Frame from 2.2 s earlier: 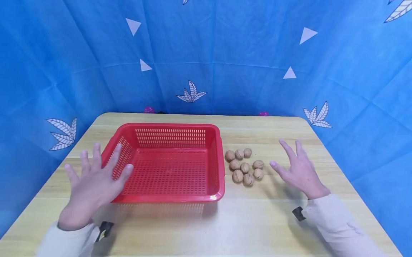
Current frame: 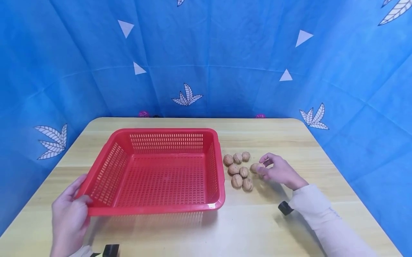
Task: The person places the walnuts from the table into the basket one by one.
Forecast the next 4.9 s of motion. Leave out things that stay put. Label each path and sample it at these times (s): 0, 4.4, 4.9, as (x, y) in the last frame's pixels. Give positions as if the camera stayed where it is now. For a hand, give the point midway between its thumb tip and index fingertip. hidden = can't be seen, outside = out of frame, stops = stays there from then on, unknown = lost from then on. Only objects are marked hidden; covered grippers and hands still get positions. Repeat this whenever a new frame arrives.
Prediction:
right hand: (256, 167) (183, 175) (185, 177)

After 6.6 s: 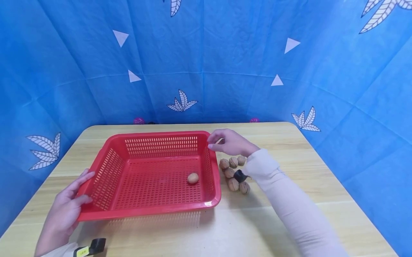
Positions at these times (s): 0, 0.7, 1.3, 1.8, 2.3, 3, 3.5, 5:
walnut: (252, 171) (252, 171) (252, 172) (253, 171) (249, 163) (239, 154) (232, 148) (201, 144)
right hand: (206, 146) (240, 152) (250, 166) (250, 169) (245, 162) (236, 152) (229, 146) (198, 142)

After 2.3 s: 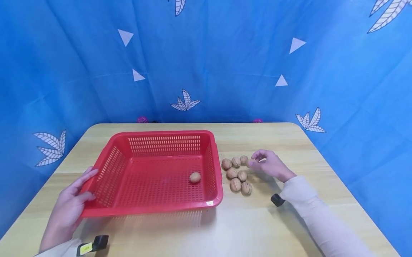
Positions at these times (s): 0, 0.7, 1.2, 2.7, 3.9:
walnut: (251, 163) (241, 154) (234, 148) (203, 143) (183, 148)
right hand: (248, 162) (238, 152) (231, 146) (200, 141) (176, 148)

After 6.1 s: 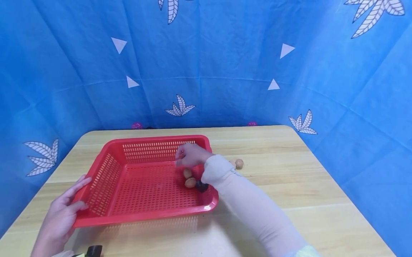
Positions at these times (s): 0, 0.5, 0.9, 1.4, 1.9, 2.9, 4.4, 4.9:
walnut: (239, 163) (239, 163) (239, 163) (239, 163) (240, 164) (240, 158) (226, 139) (212, 137)
right hand: (173, 164) (188, 146) (214, 143) (236, 154) (239, 157) (237, 154) (221, 136) (207, 134)

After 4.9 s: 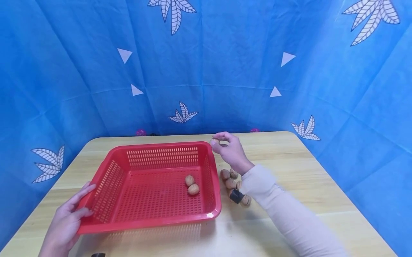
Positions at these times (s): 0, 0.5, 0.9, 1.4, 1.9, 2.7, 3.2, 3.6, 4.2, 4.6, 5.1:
walnut: (214, 143) (199, 146) (190, 150) (182, 158) (179, 177) (182, 195) (183, 199) (186, 214) stops
right hand: (209, 140) (194, 143) (185, 147) (175, 158) (172, 180) (177, 202) (177, 206) (175, 202) (175, 178) (198, 158) (226, 157)

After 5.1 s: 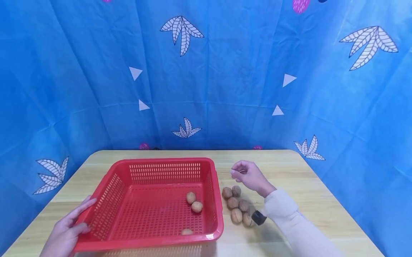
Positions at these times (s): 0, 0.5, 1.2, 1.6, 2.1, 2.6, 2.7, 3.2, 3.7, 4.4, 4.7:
walnut: (236, 191) (236, 191) (237, 191) (236, 189) (237, 181) (234, 172) (233, 171) (230, 165) (221, 159) (207, 160) (201, 161)
right hand: (229, 172) (239, 182) (232, 187) (231, 187) (233, 178) (229, 171) (228, 169) (224, 164) (216, 159) (200, 159) (195, 160)

